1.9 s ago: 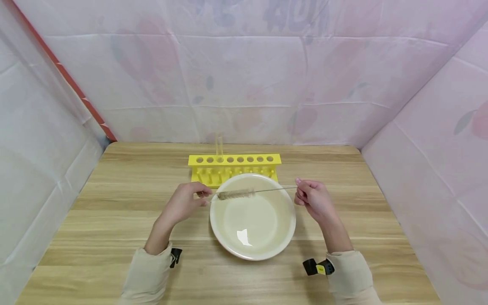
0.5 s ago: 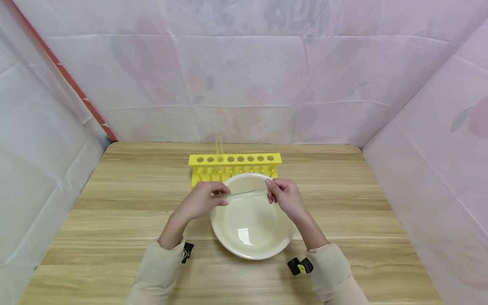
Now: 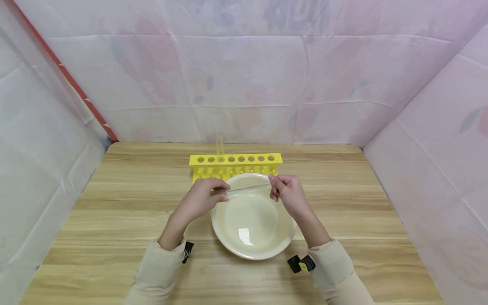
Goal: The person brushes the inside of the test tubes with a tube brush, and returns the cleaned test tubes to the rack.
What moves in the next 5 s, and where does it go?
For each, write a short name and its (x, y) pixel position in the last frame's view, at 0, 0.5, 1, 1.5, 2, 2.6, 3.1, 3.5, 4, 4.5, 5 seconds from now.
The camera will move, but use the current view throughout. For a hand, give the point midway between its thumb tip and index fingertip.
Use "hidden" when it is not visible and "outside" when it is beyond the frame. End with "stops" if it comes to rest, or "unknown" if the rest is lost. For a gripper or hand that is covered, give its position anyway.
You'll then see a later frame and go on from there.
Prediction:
wire tube brush: (235, 190) (237, 190) (241, 191) (245, 189) (248, 189) (254, 189) (256, 189) (259, 189) (259, 189) (264, 192) (263, 192)
clear glass test tube: (223, 192) (222, 192) (219, 195) (216, 192) (214, 194) (211, 197) (208, 196) (207, 198) (202, 199) (197, 201) (190, 203)
left hand: (235, 196) (235, 196) (233, 199) (231, 197) (226, 198) (224, 200) (221, 199) (219, 200) (216, 202) (210, 202) (206, 206)
right hand: (281, 186) (283, 186) (287, 187) (292, 186) (293, 187) (302, 185) (305, 185) (310, 185) (308, 186) (316, 189) (313, 188)

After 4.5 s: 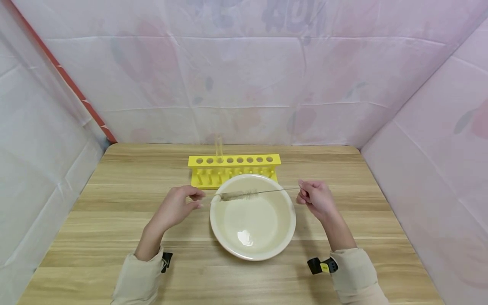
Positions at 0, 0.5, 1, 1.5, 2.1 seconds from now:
wire tube brush: (262, 192) (262, 192) (274, 194) (270, 202) (268, 207)
clear glass test tube: (196, 202) (189, 204) (180, 193) (183, 167) (185, 143)
left hand: (209, 203) (205, 207) (187, 198) (189, 171) (194, 148)
right hand: (314, 190) (311, 189) (324, 194) (317, 200) (311, 202)

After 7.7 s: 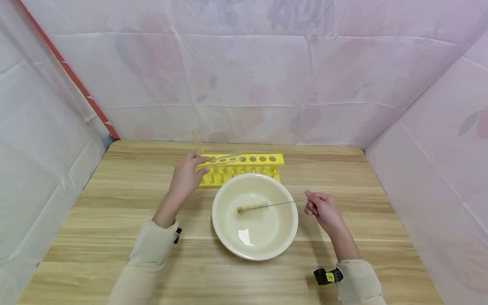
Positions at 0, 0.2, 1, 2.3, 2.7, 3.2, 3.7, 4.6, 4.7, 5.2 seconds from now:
wire tube brush: (274, 204) (275, 202) (278, 184) (277, 186) (277, 188) (277, 189) (273, 187) stops
clear glass test tube: (209, 161) (200, 174) (195, 186) (201, 188) (201, 191) (200, 190) (205, 190) stops
left hand: (216, 166) (208, 175) (206, 190) (211, 194) (210, 195) (213, 196) stops
right hand: (321, 201) (324, 200) (326, 187) (328, 193) (328, 192) (329, 190) (322, 187) stops

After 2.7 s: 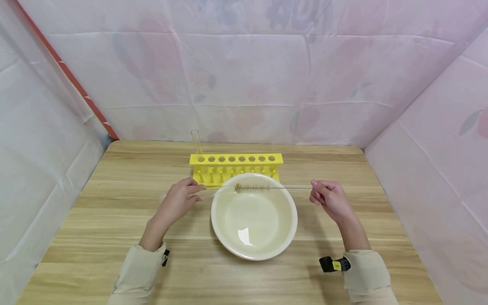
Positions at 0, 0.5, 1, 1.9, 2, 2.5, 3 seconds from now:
wire tube brush: (276, 187) (277, 188) (272, 187) (272, 187) (272, 187) (271, 189) (261, 187)
left hand: (210, 195) (213, 196) (218, 194) (216, 195) (217, 195) (216, 196) (222, 193)
right hand: (327, 192) (328, 190) (321, 187) (319, 186) (319, 187) (319, 189) (309, 186)

